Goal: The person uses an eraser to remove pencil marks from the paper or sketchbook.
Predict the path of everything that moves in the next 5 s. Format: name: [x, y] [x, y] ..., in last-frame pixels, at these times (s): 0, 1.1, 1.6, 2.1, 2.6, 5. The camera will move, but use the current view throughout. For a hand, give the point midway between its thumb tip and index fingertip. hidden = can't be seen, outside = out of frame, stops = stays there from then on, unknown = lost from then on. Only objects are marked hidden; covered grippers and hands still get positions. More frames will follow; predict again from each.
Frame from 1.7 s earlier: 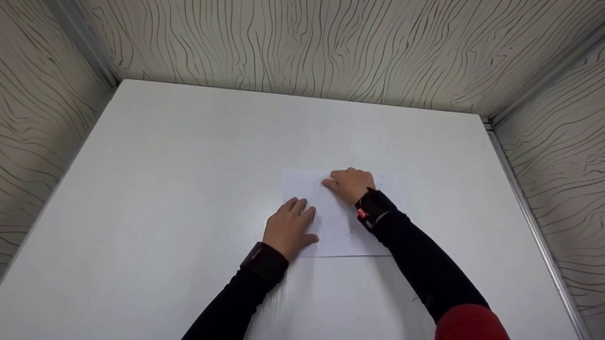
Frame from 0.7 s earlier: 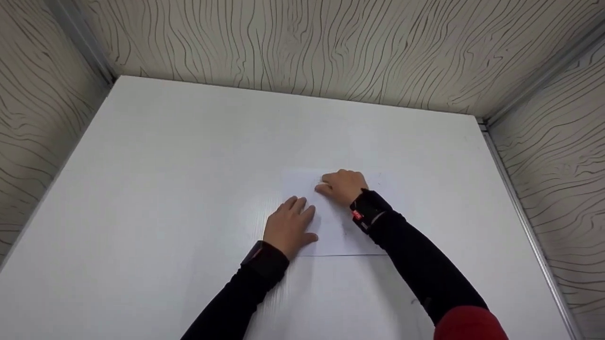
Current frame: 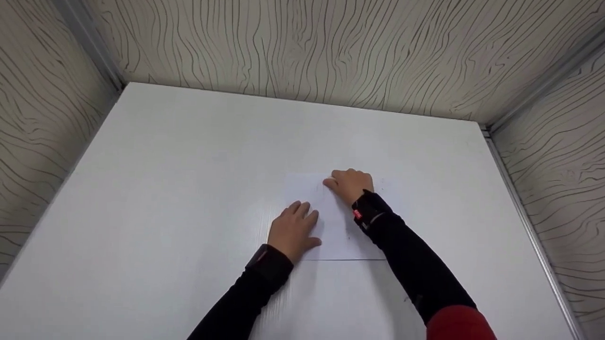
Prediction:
small white eraser: [331, 178] [385, 188] [372, 194] [363, 187] [363, 182] [322, 189]
right hand: [339, 193] [389, 204] [378, 210] [373, 201] [372, 193] [331, 200]

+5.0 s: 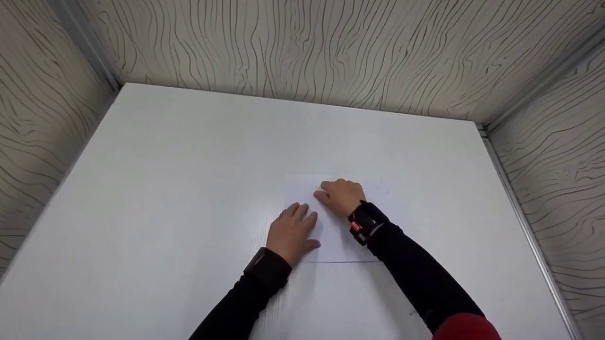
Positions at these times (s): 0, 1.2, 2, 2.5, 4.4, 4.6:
small white eraser: [320, 190] [318, 178] [313, 189] [347, 181] [335, 178] [306, 201]
left hand: [324, 237] [325, 237] [324, 237] [322, 234] [311, 219] [310, 219]
right hand: [330, 201] [324, 193] [328, 199] [356, 195] [342, 194] [320, 209]

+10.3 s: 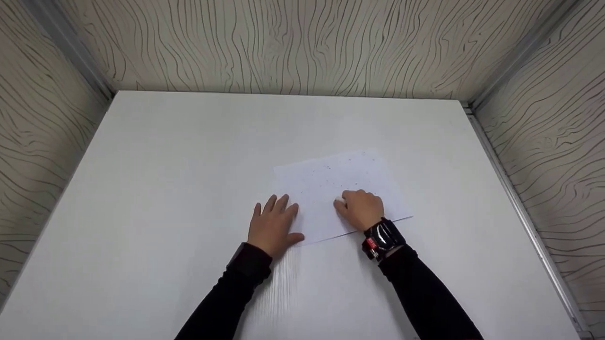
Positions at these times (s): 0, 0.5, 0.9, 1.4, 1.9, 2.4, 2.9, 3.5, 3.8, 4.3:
white sheet of paper: [338, 195] [336, 193] [323, 191] [317, 190] [315, 188] [313, 189] [311, 190] [312, 190] [317, 190] [337, 157]
small white eraser: [340, 200] [358, 202] [352, 199] [392, 182] [400, 188] stops
left hand: [307, 230] [300, 225] [288, 223] [280, 223] [270, 215] [262, 192] [261, 191] [267, 193] [276, 195] [304, 168]
right hand: [344, 217] [363, 216] [363, 214] [402, 198] [410, 204] [369, 205] [368, 205] [368, 205] [377, 205] [387, 215]

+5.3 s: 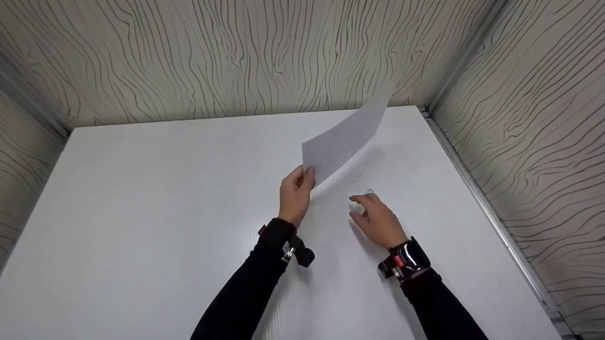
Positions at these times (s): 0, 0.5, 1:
left hand: [322, 183] [308, 185] unknown

